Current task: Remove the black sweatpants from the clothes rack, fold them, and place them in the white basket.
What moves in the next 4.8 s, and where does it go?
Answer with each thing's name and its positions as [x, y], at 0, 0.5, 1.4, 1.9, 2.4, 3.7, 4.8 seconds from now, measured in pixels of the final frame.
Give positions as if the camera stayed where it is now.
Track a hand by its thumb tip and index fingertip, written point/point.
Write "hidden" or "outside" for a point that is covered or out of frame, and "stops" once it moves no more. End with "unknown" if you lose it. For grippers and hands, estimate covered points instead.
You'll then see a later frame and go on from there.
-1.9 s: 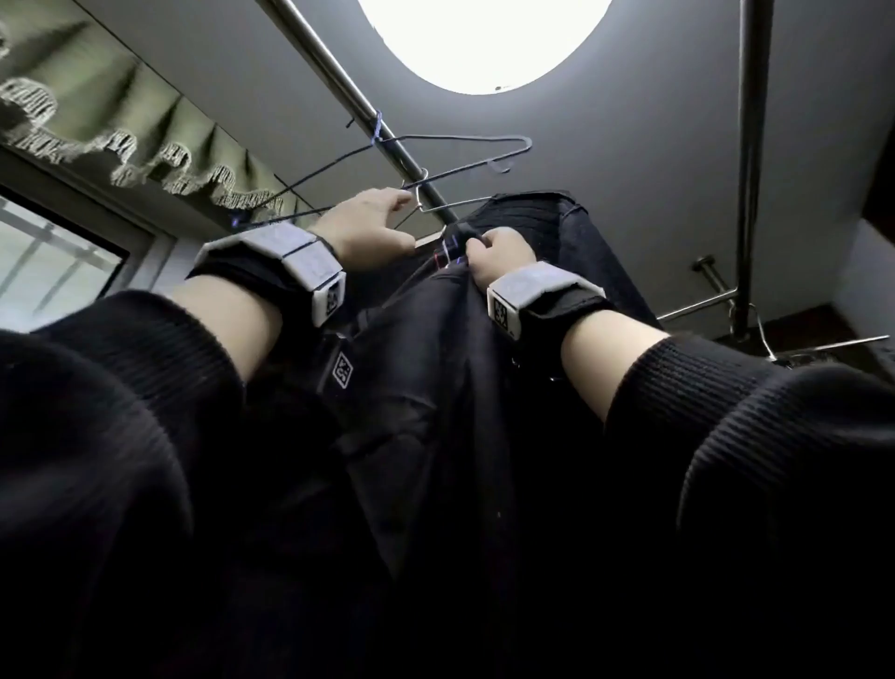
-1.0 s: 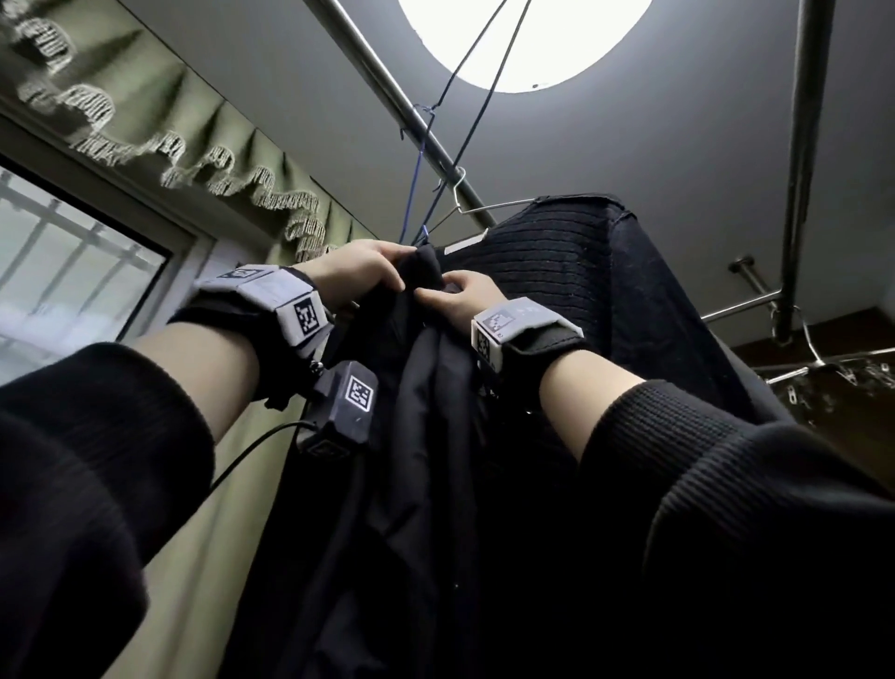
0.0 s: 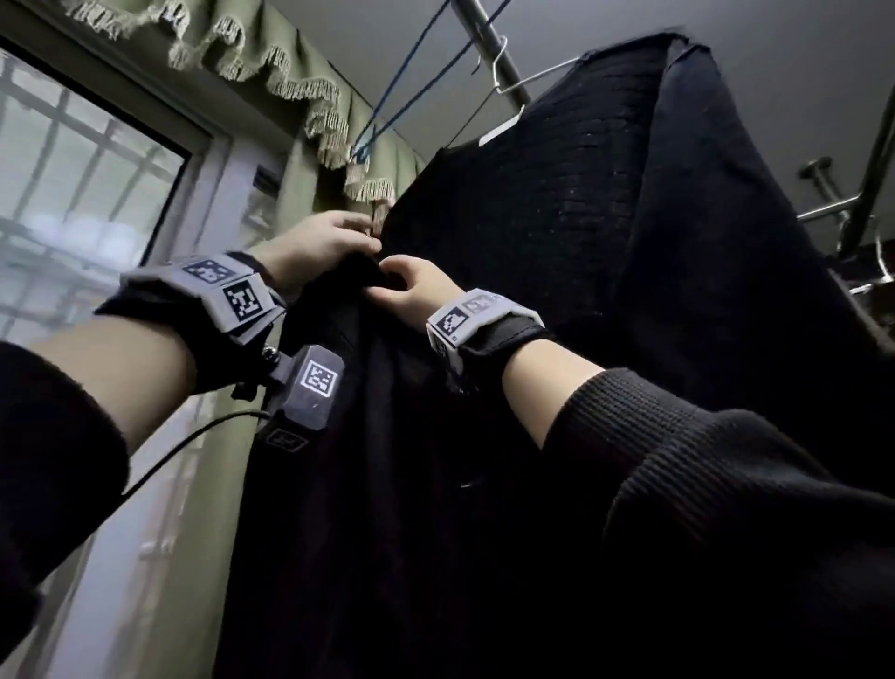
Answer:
black sweatpants: [343, 490] outside hidden hidden hidden hidden hidden
left hand: [391, 249]/[389, 233] [45, 598]/[11, 582] unknown
right hand: [361, 288]/[366, 282] [269, 556]/[310, 504] outside outside outside unknown

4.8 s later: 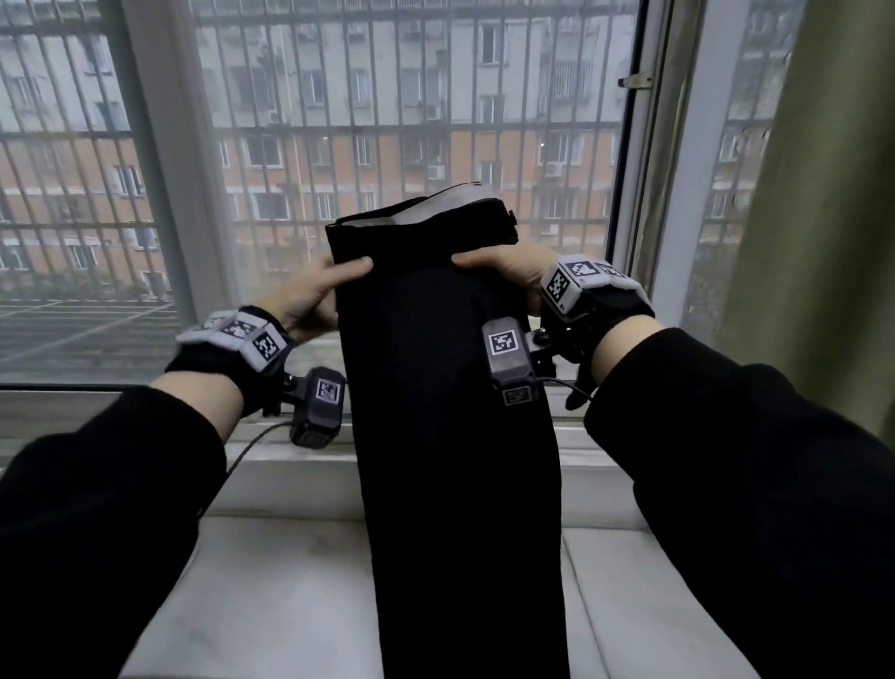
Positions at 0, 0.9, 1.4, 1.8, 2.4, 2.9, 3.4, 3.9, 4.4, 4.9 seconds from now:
black sweatpants: [454, 462] [473, 407] [474, 418] [477, 426] [443, 472] [346, 422] [530, 605] [511, 617] [439, 619] [390, 589]
left hand: [379, 265]/[385, 253] [435, 508]/[430, 498] [400, 503]/[410, 491] [434, 539]/[455, 527] [332, 535]/[336, 530] [246, 421]/[253, 422] [452, 552]/[458, 549] [437, 585]/[423, 547] [304, 606]/[301, 593] [292, 604]/[273, 562]
right hand: [443, 264]/[450, 270] [518, 143]/[537, 131] [510, 156]/[532, 144] [501, 160]/[518, 152] [543, 210]/[561, 201] [539, 237]/[552, 241] [721, 463]/[742, 486] [716, 497]/[734, 515] [563, 497]/[577, 501] [434, 640]/[442, 609]

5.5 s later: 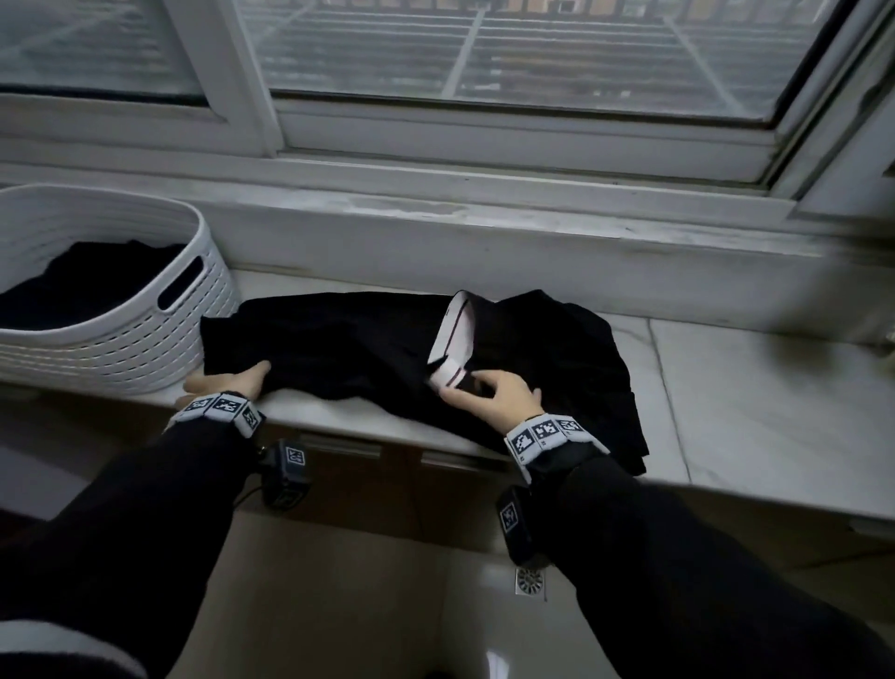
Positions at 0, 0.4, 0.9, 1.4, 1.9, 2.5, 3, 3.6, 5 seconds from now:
black sweatpants: [434, 364] [438, 370] [448, 362] [437, 359] [436, 363] [447, 363] [455, 361] [453, 360] [529, 350]
left hand: [270, 364]/[196, 390] [258, 322]/[257, 324] [269, 336]/[244, 349] [214, 376]/[205, 373] [216, 388]/[190, 395] [320, 318]/[314, 324] [296, 338]/[290, 331] [273, 345]/[208, 355] [559, 471]/[558, 365]
right hand: [439, 390]/[456, 386] [452, 399]/[477, 364] [467, 394]/[487, 351] [481, 387]/[495, 351] [485, 393]/[495, 356] [457, 368]/[499, 349] [453, 371]/[501, 347] [451, 372]/[496, 348] [590, 353]/[615, 381]

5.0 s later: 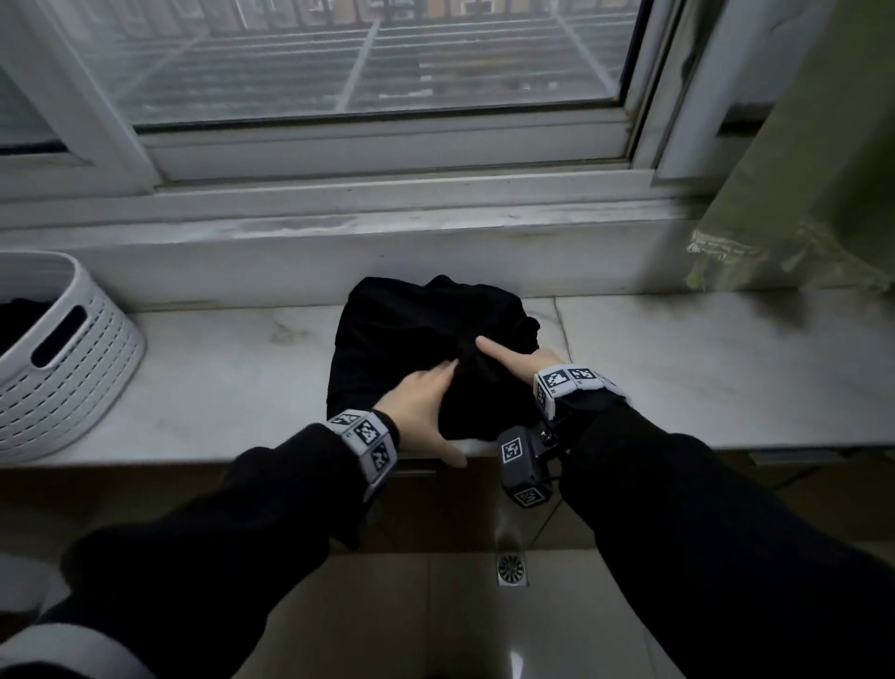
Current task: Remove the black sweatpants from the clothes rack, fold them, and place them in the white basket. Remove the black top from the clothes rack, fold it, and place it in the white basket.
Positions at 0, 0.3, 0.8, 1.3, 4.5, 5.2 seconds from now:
black sweatpants: [427, 347] [421, 344] [180, 203] outside outside outside
left hand: [466, 459]/[459, 357] [448, 387]/[445, 309] [142, 214]/[142, 168] outside outside [183, 95]/[217, 104]
right hand: [480, 340]/[519, 362] [467, 346]/[489, 340] [328, 240]/[345, 269] outside outside [319, 186]/[325, 188]

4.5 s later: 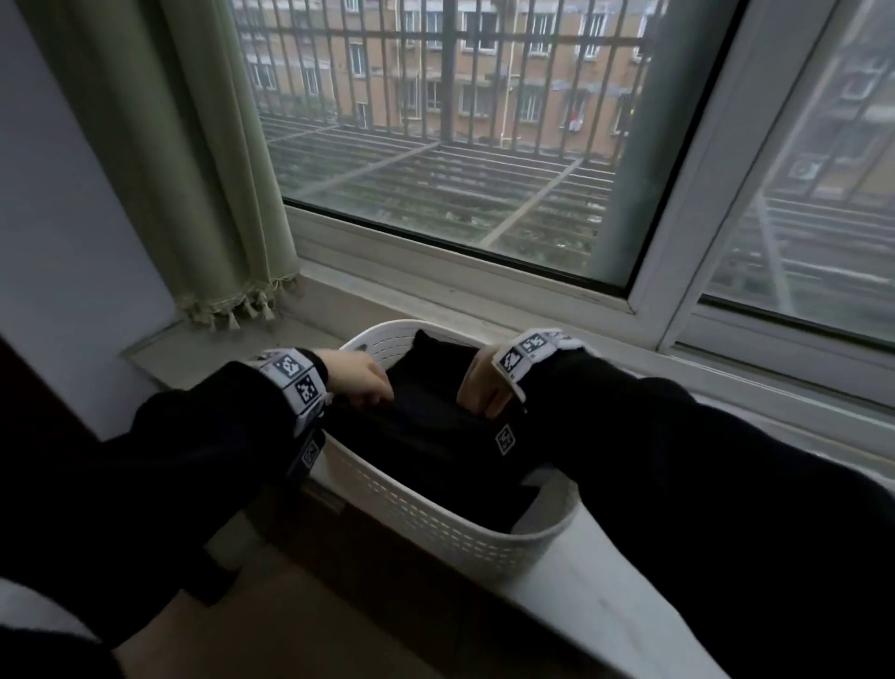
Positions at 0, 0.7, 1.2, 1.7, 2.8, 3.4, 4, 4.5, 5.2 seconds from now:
black sweatpants: [427, 427] [664, 561] hidden hidden hidden hidden hidden hidden hidden
left hand: [392, 398]/[382, 408] outside unknown
right hand: [468, 410]/[470, 413] outside unknown

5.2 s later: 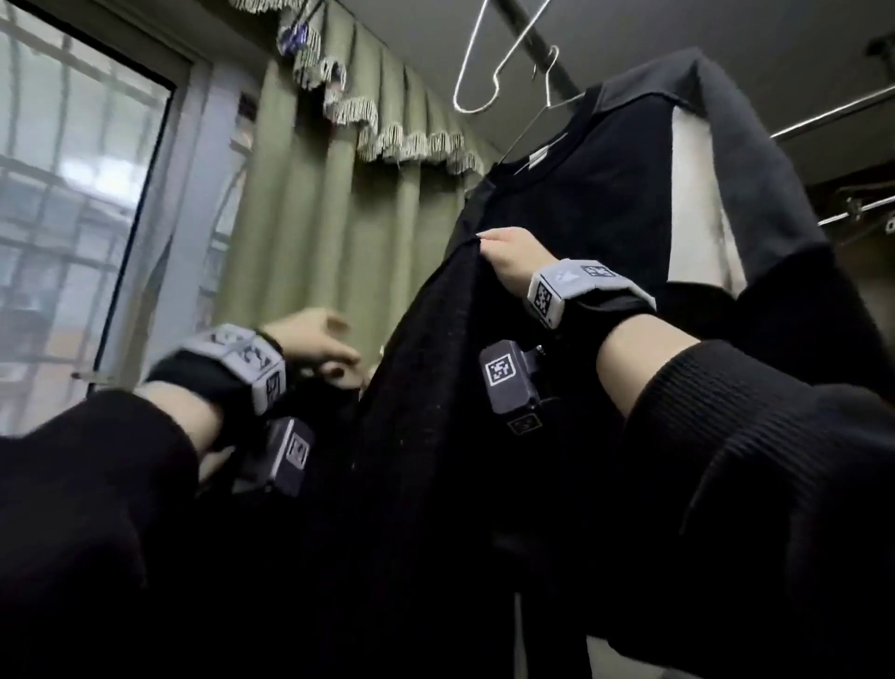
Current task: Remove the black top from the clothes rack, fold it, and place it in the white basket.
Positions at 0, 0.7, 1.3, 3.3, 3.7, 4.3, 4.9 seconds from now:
black knit top: [399, 483] outside outside outside outside outside outside
left hand: [358, 352]/[343, 317] outside outside outside outside outside outside
right hand: [475, 252]/[472, 260] [356, 489]/[340, 504] [274, 538]/[271, 565] outside outside outside [265, 639]/[271, 663]

